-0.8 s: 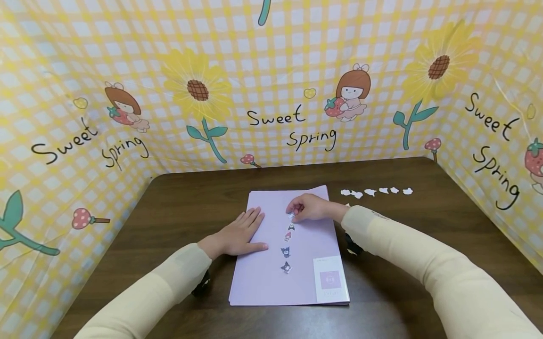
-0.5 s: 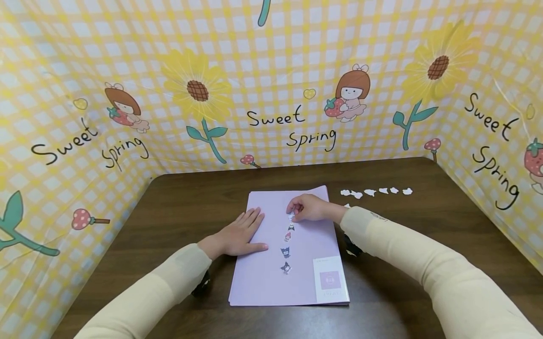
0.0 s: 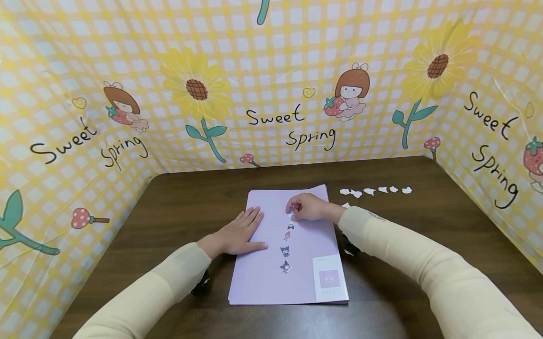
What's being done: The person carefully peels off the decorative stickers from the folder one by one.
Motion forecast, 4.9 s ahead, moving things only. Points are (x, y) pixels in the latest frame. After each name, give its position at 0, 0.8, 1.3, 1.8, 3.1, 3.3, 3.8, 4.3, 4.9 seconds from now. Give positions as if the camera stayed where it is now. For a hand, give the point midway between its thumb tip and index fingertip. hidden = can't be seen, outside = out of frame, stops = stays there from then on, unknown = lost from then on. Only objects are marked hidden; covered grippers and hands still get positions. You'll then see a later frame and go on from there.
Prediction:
pale cartoon sticker: (291, 218) (291, 216) (291, 215) (291, 212) (321, 203) (325, 202) (343, 198) (357, 201) (358, 205)
right hand: (281, 215) (281, 216) (282, 215) (283, 211) (312, 200) (319, 200) (335, 200) (349, 202) (350, 206)

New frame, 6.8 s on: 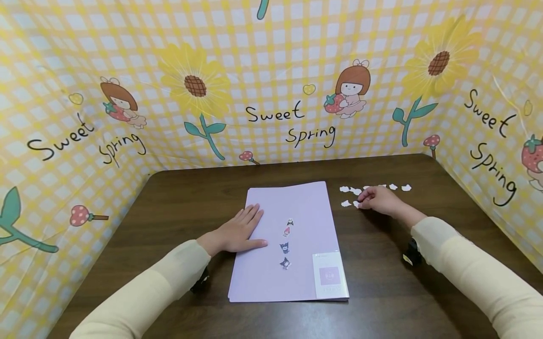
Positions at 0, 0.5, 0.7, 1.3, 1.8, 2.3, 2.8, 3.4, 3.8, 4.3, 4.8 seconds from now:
right hand: (348, 203) (341, 199) (334, 197) (304, 205) (286, 214) (282, 221) stops

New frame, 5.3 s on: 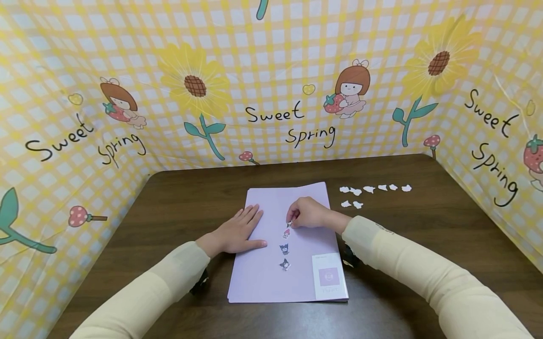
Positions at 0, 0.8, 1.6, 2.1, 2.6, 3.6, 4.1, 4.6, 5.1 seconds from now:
black and white cartoon sticker: (289, 224) (288, 222) (290, 216) (302, 217) (323, 204) (369, 199) (370, 202) stops
right hand: (281, 223) (281, 221) (283, 215) (295, 213) (316, 205) (360, 199) (361, 202) stops

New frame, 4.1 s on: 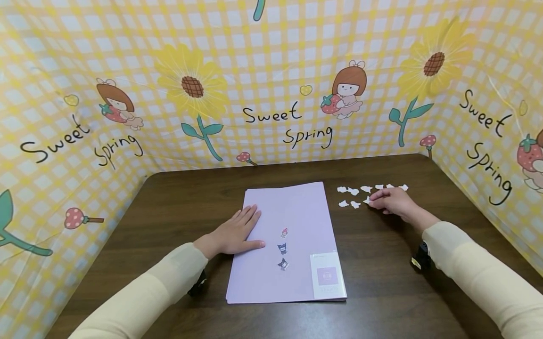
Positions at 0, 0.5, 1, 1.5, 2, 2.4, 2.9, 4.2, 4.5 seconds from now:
right hand: (358, 201) (358, 204) (358, 205) (357, 204) (348, 200) (333, 200) (311, 204) (275, 230) (275, 232)

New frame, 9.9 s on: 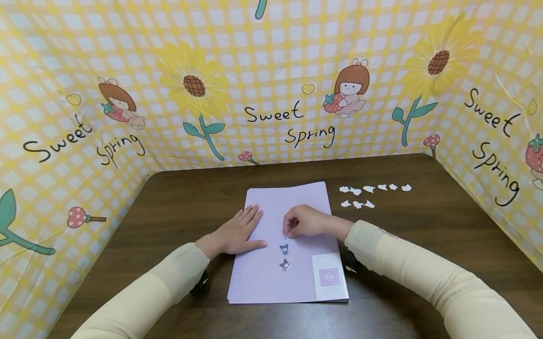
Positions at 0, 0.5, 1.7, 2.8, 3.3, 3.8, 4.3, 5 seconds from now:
pink cartoon sticker: (286, 235) (290, 233) (344, 207) (383, 204) (382, 205) (383, 205) (383, 204) hidden
right hand: (278, 233) (283, 231) (334, 208) (371, 203) (371, 204) (371, 203) (372, 203) (352, 196)

